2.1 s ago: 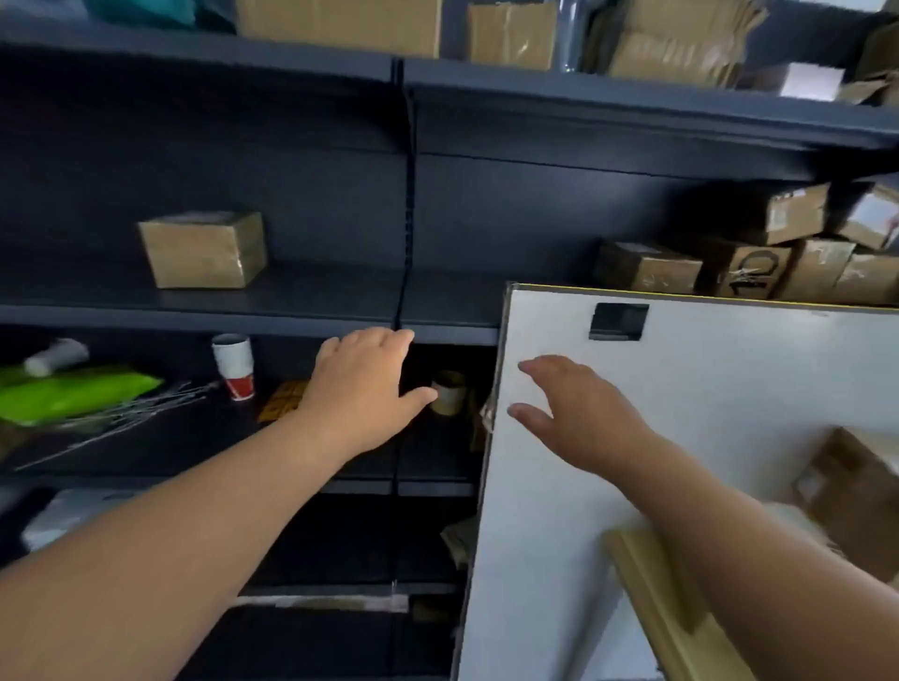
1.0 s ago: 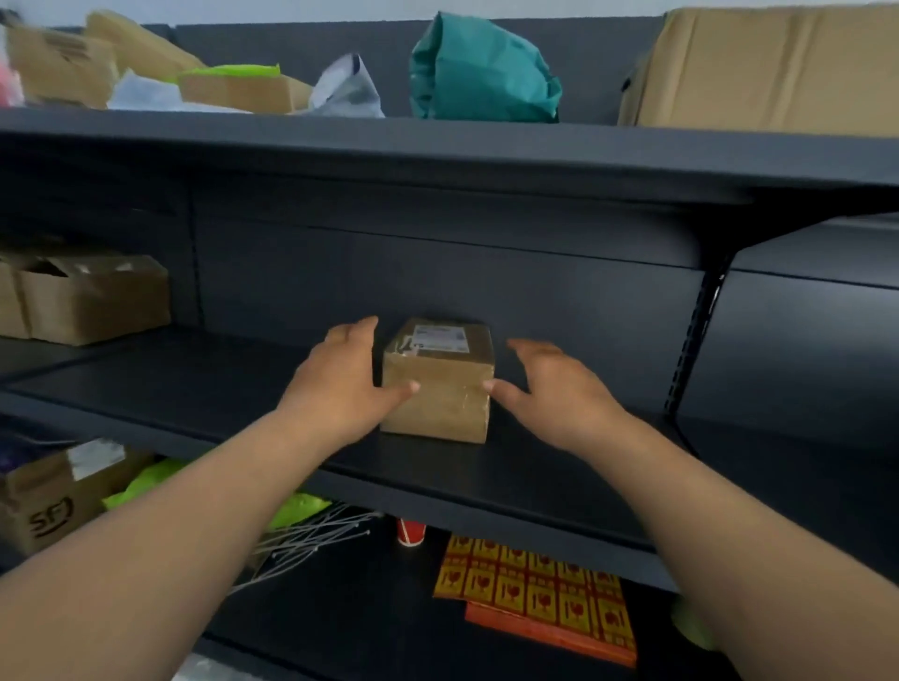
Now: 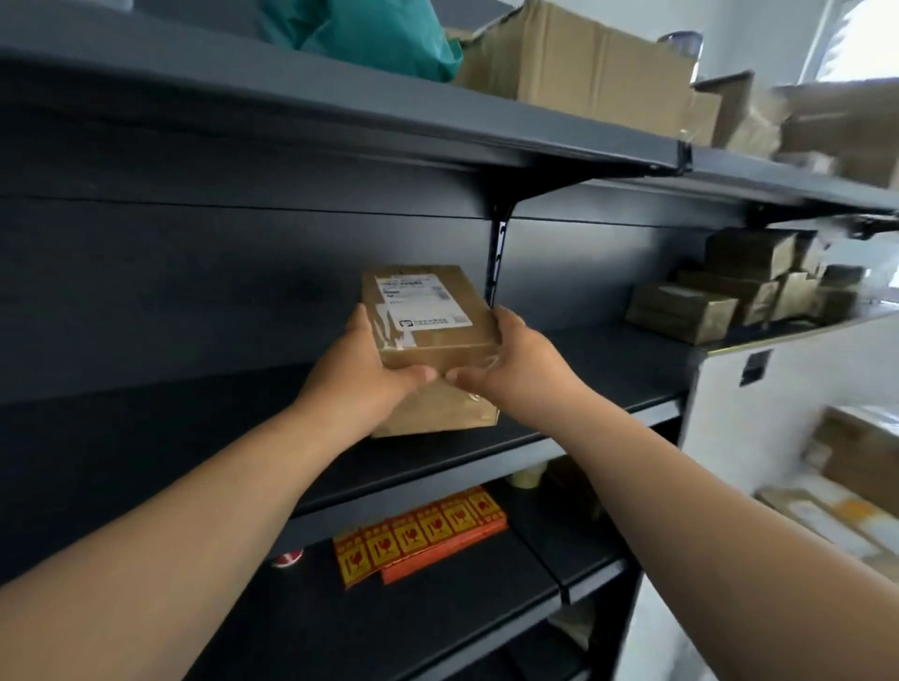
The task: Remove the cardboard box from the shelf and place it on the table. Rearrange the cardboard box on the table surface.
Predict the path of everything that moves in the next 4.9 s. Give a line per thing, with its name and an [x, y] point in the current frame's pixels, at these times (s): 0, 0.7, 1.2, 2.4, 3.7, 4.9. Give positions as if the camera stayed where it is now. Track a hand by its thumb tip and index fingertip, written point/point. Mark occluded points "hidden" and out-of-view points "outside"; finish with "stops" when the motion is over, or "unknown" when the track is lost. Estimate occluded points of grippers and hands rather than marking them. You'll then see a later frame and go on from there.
small taped cardboard box with white label: [428, 347] outside outside [864, 486] [892, 507] [892, 507]
left hand: [437, 371]/[402, 312] outside/[891, 366] outside outside/[830, 464] outside outside
right hand: [447, 367]/[486, 303] outside outside outside outside outside

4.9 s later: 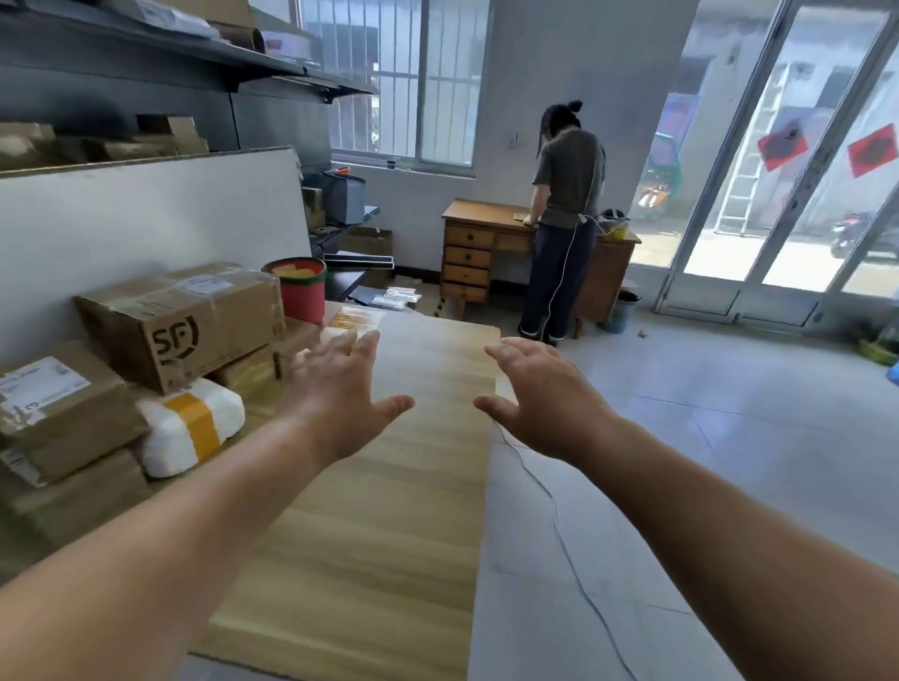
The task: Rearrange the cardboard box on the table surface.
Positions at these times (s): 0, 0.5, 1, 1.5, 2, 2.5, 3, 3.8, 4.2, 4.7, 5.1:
large SF cardboard box: [185, 323] [185, 323] [185, 323] [185, 323] [185, 323] [185, 323] [194, 319] [233, 295] [309, 320] [340, 372] [330, 406]
left hand: [416, 388]/[375, 316] [525, 378]/[483, 323] [527, 319]/[490, 277] [476, 292]/[439, 262] [406, 293]/[362, 274] [273, 290]/[216, 275] [197, 307]/[105, 294] [249, 273]/[199, 280] [360, 297]/[310, 307] [393, 341]/[361, 350] [377, 376]/[340, 392]
right hand: [473, 396]/[486, 337] [588, 383]/[586, 336] [575, 326]/[570, 291] [512, 289]/[503, 262] [441, 278]/[424, 258] [318, 277]/[303, 258] [259, 295]/[255, 268] [306, 264]/[308, 250] [392, 278]/[386, 266] [420, 314]/[415, 302] [407, 342]/[395, 327]

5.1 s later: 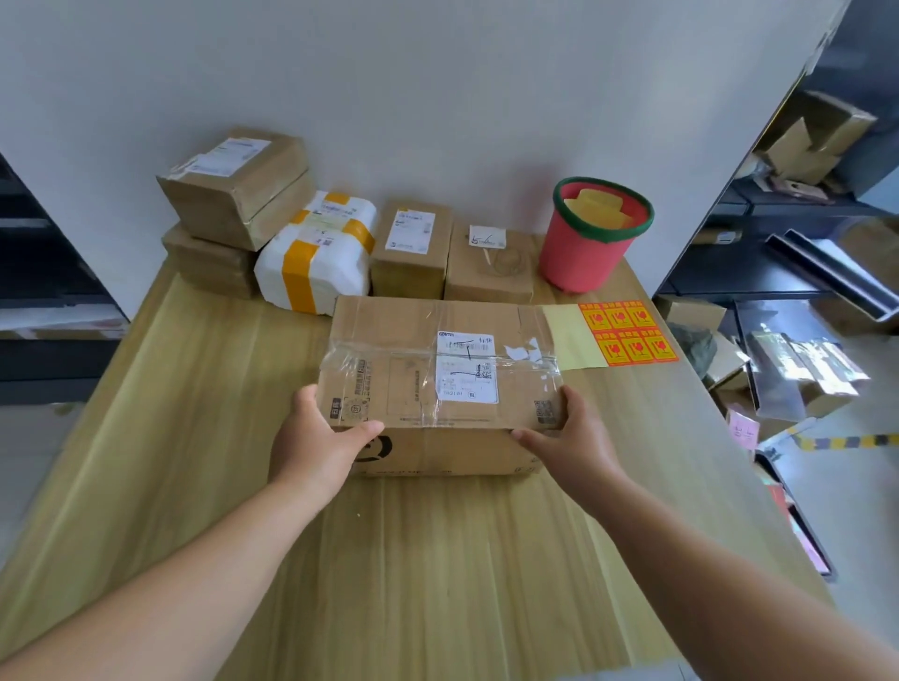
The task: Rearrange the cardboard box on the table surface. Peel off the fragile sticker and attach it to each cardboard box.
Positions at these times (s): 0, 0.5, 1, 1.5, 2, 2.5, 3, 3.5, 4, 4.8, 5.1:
large SF cardboard box: [441, 386] [441, 380] [408, 396] stops
yellow sheet of fragile stickers: [607, 334] [607, 334] [607, 334] [607, 334] [607, 334] [603, 338] [598, 344] [598, 351] [620, 352] [644, 346] [556, 387]
left hand: [378, 422]/[323, 386] [423, 387]/[366, 318] [589, 320]/[568, 274] [625, 306]/[598, 280] [592, 317]/[568, 296] [594, 328]/[561, 294] [590, 342]/[569, 307] [601, 344]/[569, 309] [620, 315]/[618, 315] [652, 276]/[662, 284] [585, 288]/[594, 286]
right hand: [514, 432]/[542, 394] [536, 387]/[555, 371] [606, 345]/[619, 313] [646, 331]/[653, 310] [625, 341]/[636, 317] [623, 347]/[636, 323] [623, 355]/[635, 334] [627, 357]/[642, 337] [640, 334]/[649, 311] [704, 265]/[707, 226] [586, 285]/[598, 255]

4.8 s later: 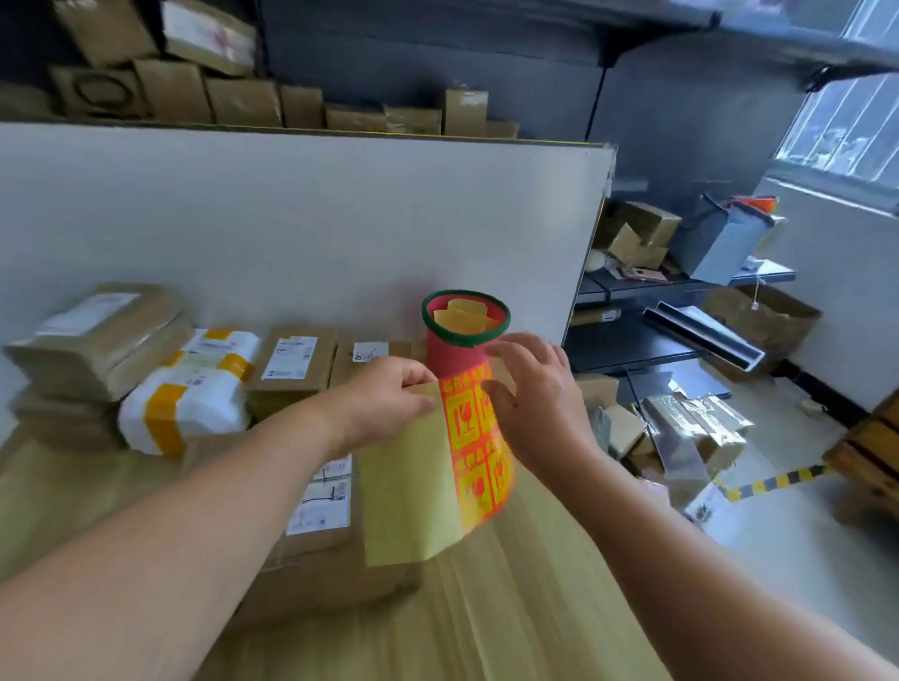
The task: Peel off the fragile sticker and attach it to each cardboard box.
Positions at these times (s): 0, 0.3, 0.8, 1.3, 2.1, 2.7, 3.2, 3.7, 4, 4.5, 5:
yellow sheet of fragile stickers: [433, 466] [329, 516] [242, 571] [304, 529] [369, 437] [278, 439] [114, 542] [71, 621] [81, 615] [28, 615] [28, 615]
red and yellow fragile sticker: hidden hidden hidden hidden [421, 367] [387, 341] [176, 426] [87, 482] [66, 489] [105, 476] [247, 441]
left hand: [440, 398]/[447, 404] [339, 431]/[349, 428] [217, 446]/[217, 468] [280, 427]/[298, 435] [330, 377]/[351, 378] [225, 377]/[253, 366] outside/[18, 474] outside outside [119, 467]/[123, 461] [225, 422]/[236, 424]
right hand: [486, 381]/[485, 347] [334, 431]/[353, 399] [204, 439]/[199, 445] [316, 403]/[305, 431] [453, 349]/[437, 362] [414, 324]/[400, 328] [203, 401]/[187, 418] [113, 449]/[107, 466] [86, 457]/[81, 477] [116, 445]/[103, 471] [259, 441]/[260, 448]

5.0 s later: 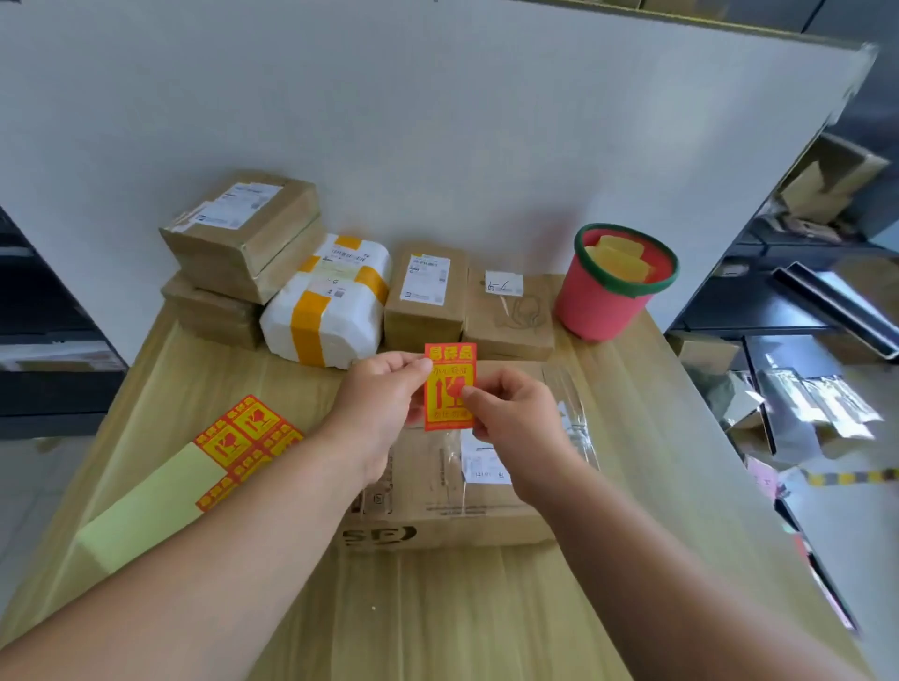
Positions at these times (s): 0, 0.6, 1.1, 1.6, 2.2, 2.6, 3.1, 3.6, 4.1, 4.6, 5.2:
large SF cardboard box: [464, 461] [464, 461] [464, 461] [464, 461] [464, 461] [464, 461] [464, 461] [464, 461] [464, 461] [461, 450] [557, 447]
red and yellow fragile sticker: [449, 386] [517, 393] [525, 399] [525, 404] [525, 405] [527, 408] [526, 403] [731, 339] stops
left hand: [426, 361]/[436, 366] [539, 371]/[532, 354] [535, 367]/[540, 368] [535, 367]/[542, 369] [530, 370]/[534, 370] [541, 397]/[539, 381] [549, 401]/[537, 354] [555, 431]/[556, 389] [540, 455]/[540, 411] [442, 413]/[395, 361] [542, 465]/[483, 396]
right hand: [459, 388]/[462, 396] [566, 394]/[563, 391] [572, 390]/[574, 385] [568, 394]/[572, 386] [571, 393]/[577, 386] [567, 386]/[559, 373] [563, 403]/[563, 358] [565, 419]/[560, 378] [572, 447]/[565, 404] [568, 442]/[583, 397] [637, 446]/[665, 408]

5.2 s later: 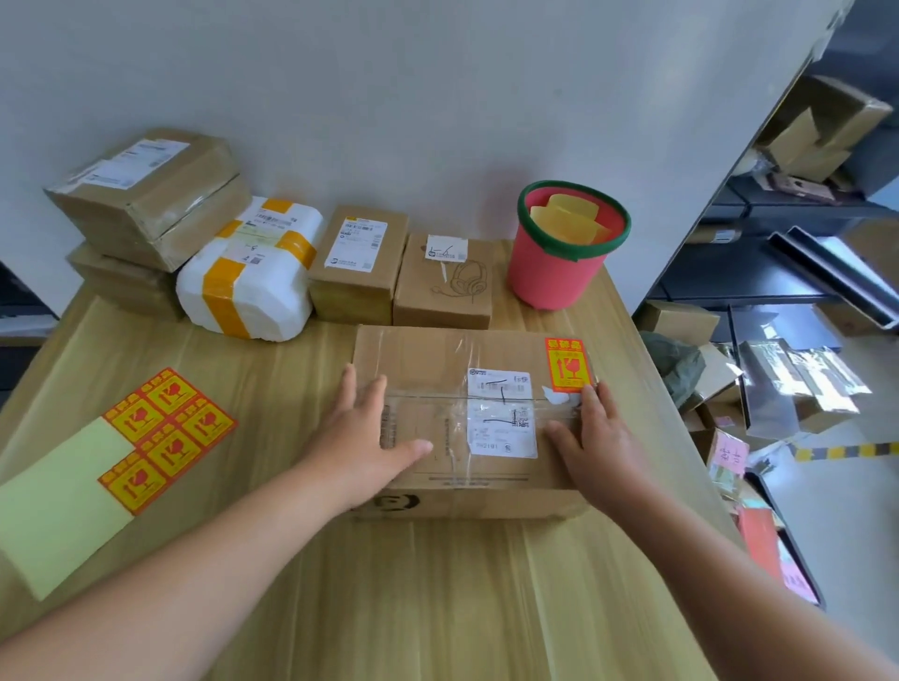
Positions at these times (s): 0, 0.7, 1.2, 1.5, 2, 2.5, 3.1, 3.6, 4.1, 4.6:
large SF cardboard box: [471, 421] [593, 394] [598, 354] [609, 355] stops
small cardboard box with headphone drawing: [445, 281] [445, 281] [445, 281] [445, 281] [445, 281] [445, 281] [445, 281] [440, 264] [448, 233] [439, 193]
left hand: [432, 440]/[381, 366] [570, 442]/[557, 356] [580, 391]/[561, 319] [550, 349]/[524, 288] [413, 290]/[405, 241] [406, 289]/[406, 249] [404, 289]/[403, 256] [405, 288]/[403, 257] [411, 247]/[394, 215] [382, 218]/[362, 180]
right hand: [549, 420]/[588, 379] [627, 462]/[643, 400] [632, 397]/[644, 346] [575, 339]/[590, 299] [432, 294]/[448, 251] [422, 291]/[446, 261] [434, 290]/[454, 257] [433, 299]/[460, 256] [438, 259]/[471, 219] [428, 241]/[485, 187]

